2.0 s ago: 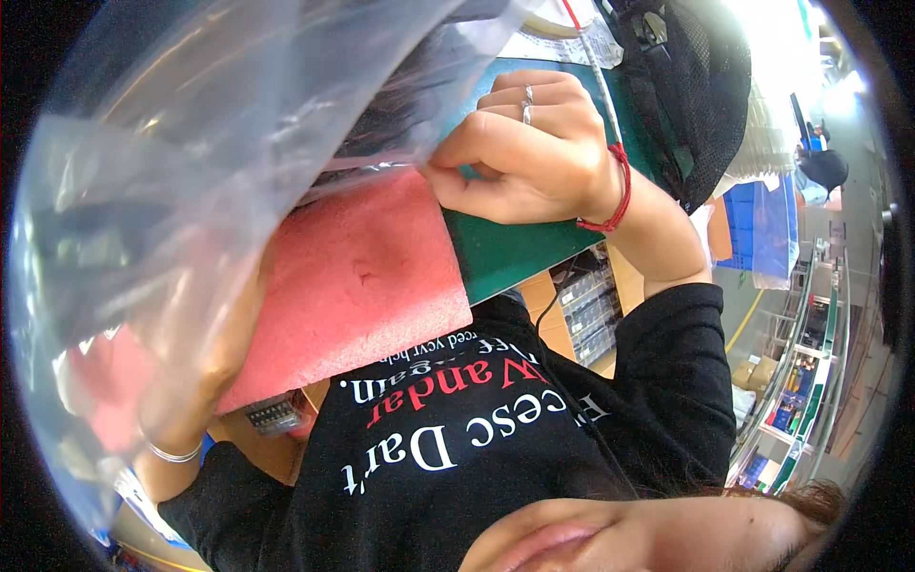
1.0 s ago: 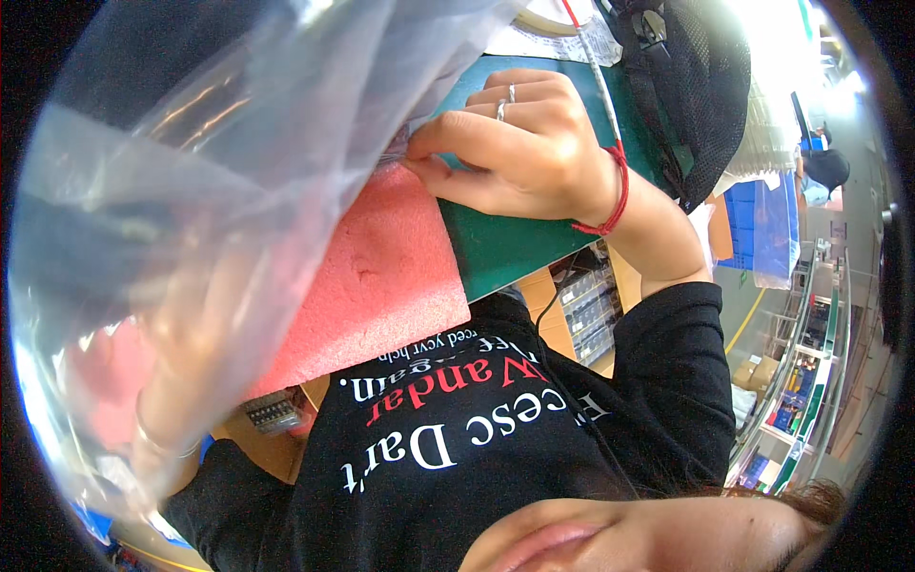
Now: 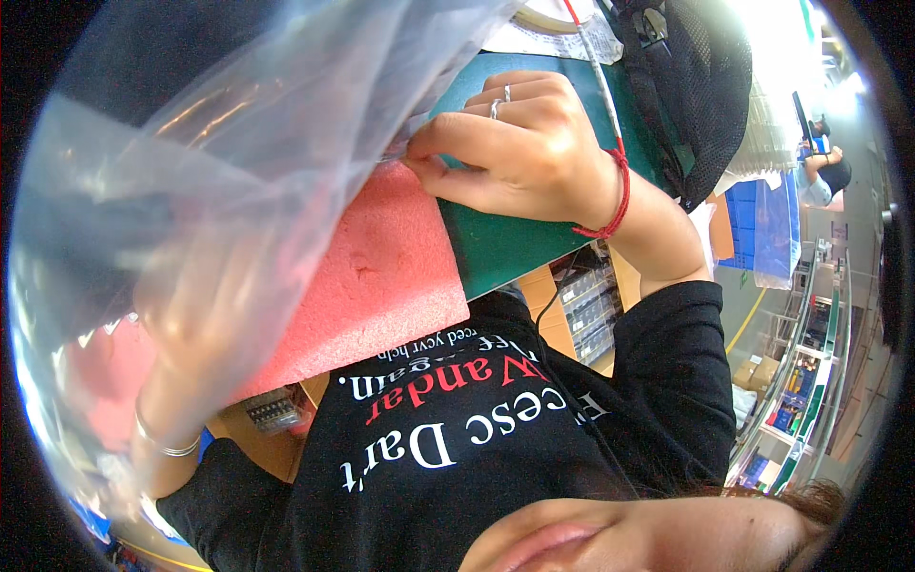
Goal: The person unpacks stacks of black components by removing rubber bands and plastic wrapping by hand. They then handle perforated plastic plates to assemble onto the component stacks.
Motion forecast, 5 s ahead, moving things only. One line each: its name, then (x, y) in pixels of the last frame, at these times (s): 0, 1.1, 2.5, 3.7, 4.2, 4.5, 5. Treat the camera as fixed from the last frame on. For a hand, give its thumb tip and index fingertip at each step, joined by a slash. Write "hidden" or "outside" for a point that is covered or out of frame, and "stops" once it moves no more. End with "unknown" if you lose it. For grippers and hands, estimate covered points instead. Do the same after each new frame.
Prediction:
left hand: (269, 234)/(266, 234) (264, 232)/(256, 235) (241, 226)/(247, 212) (233, 226)/(221, 218) (224, 228)/(210, 220) (213, 219)/(192, 207) (226, 220)/(208, 214)
right hand: (425, 169)/(446, 153) (425, 178)/(444, 157) (429, 170)/(437, 153) (441, 115)/(440, 115) (432, 118)/(444, 114) (410, 136)/(455, 113) (415, 131)/(441, 110)

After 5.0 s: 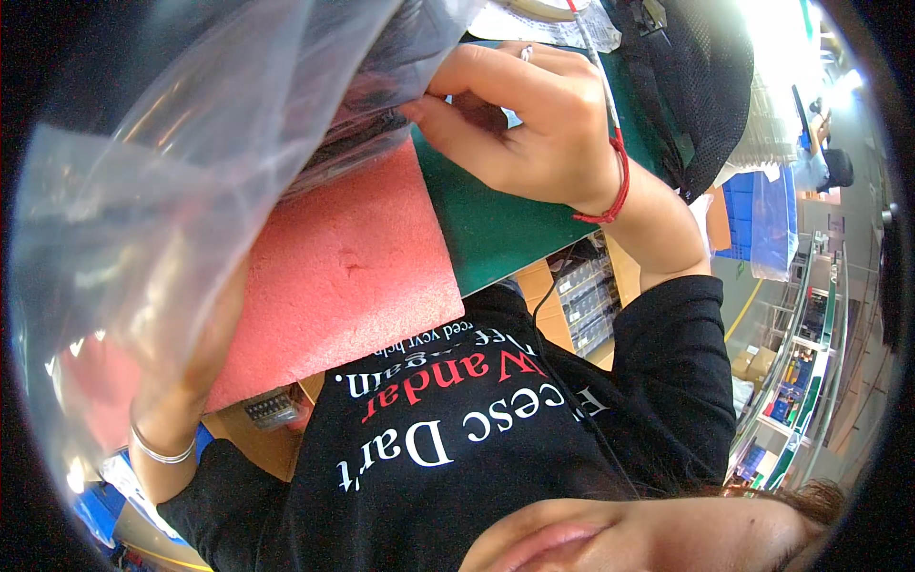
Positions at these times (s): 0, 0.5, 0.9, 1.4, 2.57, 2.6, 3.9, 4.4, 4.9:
clear plastic bag: (229, 143) (227, 139) (236, 130) (229, 132) (229, 127) stops
left hand: (215, 219)/(197, 213) (226, 221)/(205, 213) (230, 219)/(214, 209) (229, 219)/(218, 206) (240, 214)/(224, 207) (240, 214)/(223, 206) (229, 224)/(226, 198) (225, 215)/(215, 204) (221, 218)/(209, 213)
right hand: (407, 123)/(434, 101) (411, 117)/(434, 99) (415, 120)/(440, 107) (405, 131)/(423, 103) (402, 150)/(420, 115) (402, 153)/(420, 119) (409, 147)/(417, 116) (410, 147)/(417, 111) (417, 139)/(424, 117)

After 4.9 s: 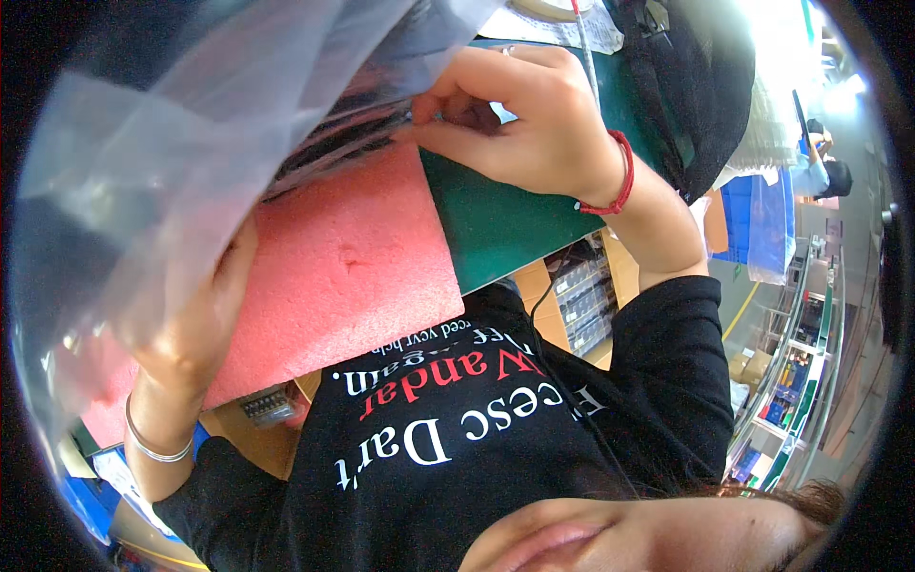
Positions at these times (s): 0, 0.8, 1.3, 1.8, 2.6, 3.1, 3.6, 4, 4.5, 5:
clear plastic bag: (236, 114) (227, 131) (229, 88) outside outside outside outside outside outside outside
left hand: (221, 212)/(209, 206) (257, 206)/(252, 199) (270, 205)/(288, 171) (195, 244)/(168, 200) outside unknown
right hand: (420, 136)/(427, 114) (429, 145)/(428, 121) (430, 145)/(449, 140) (469, 160)/(477, 164) outside unknown

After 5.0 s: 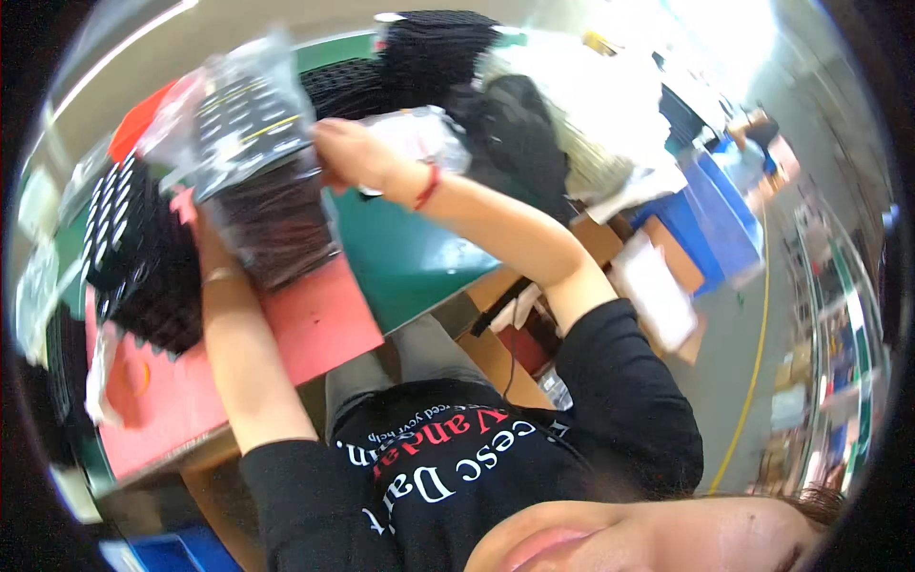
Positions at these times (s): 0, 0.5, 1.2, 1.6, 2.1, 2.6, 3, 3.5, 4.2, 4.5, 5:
clear plastic bag: (254, 164) (231, 160) (246, 163) (249, 175) (253, 185) (252, 175) (244, 175) (252, 169) (216, 186) (211, 187) (253, 174)
left hand: (189, 152)/(207, 137) (205, 209)/(219, 202) (220, 253)/(199, 248) (215, 297)/(219, 280) (268, 278)/(259, 269) (261, 276)/(257, 274) (263, 290)/(258, 292) (269, 283)/(267, 281) (185, 179)/(193, 170) (211, 162)/(216, 156) (215, 177)/(216, 172)
right hand: (300, 143)/(302, 145) (295, 208)/(311, 174) (310, 242)/(318, 234) (345, 227)/(351, 220) (345, 234)/(327, 223) (348, 259)/(351, 253) (341, 262)/(348, 256) (352, 263)/(352, 254) (279, 122)/(285, 140) (269, 117)/(268, 127) (293, 132)/(294, 129)

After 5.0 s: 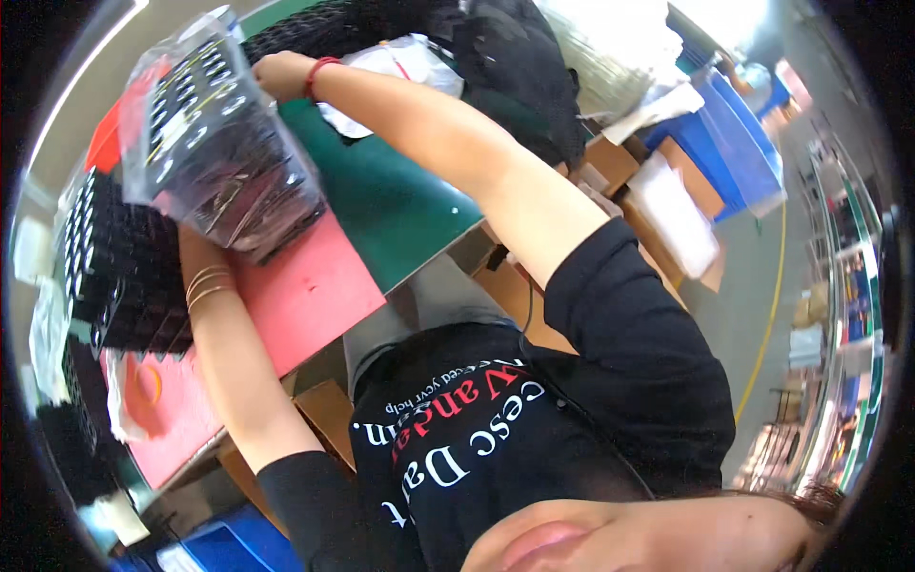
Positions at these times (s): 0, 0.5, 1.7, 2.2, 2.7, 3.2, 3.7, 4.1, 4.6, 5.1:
clear plastic bag: (222, 150) (238, 145) (265, 144) (263, 148) (249, 158) (226, 179) (218, 188) (219, 195) (228, 200) (242, 201)
left hand: (184, 166)/(185, 160) (199, 160)/(197, 161) (200, 164)/(203, 167) (196, 159)/(198, 163) (187, 159)/(195, 153) (208, 253)/(192, 237) (212, 273)/(207, 265) (230, 278)/(224, 270) (238, 274)/(231, 273) (247, 269)/(242, 276)
right hand: (254, 97)/(254, 93) (261, 90)/(262, 89) (249, 92)/(248, 106) (266, 113)/(258, 109) (292, 133)/(278, 111) (305, 187)/(320, 159) (313, 195)/(321, 177) (310, 204)/(314, 196) (299, 227)/(292, 222) (317, 226)/(307, 215)

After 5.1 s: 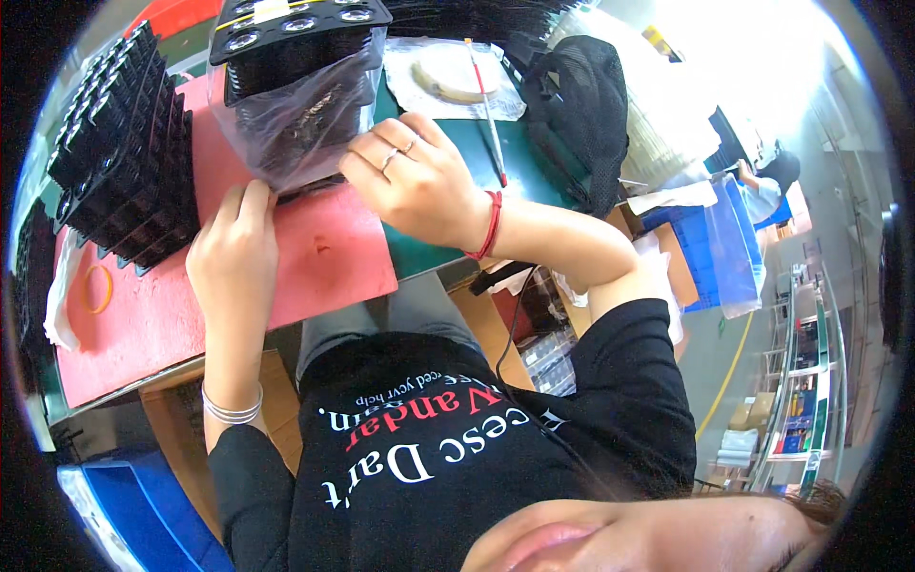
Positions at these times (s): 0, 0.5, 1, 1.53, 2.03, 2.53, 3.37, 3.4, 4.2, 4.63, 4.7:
clear plastic bag: (297, 122) (311, 129) (307, 136) (308, 144) (307, 146) (306, 152) (313, 150) (313, 151) (303, 166) stops
left hand: (266, 196)/(258, 200) (282, 196)/(276, 183) (255, 205)/(256, 183) (267, 213)/(269, 188) (281, 201)/(288, 175) (289, 204)/(292, 183) (265, 198)/(269, 176) (265, 198)/(270, 177) (261, 205)/(251, 205) (224, 187)/(236, 174) (214, 164)/(228, 148)
right hand: (364, 181)/(360, 166) (366, 190)/(368, 185) (354, 175)/(348, 166) (358, 186)/(357, 181) (353, 185)/(355, 181) (373, 176)/(359, 163) (373, 176)/(371, 175) (372, 177)/(371, 175) (361, 195)/(354, 179) (371, 165)/(375, 163) (384, 127)/(387, 134)

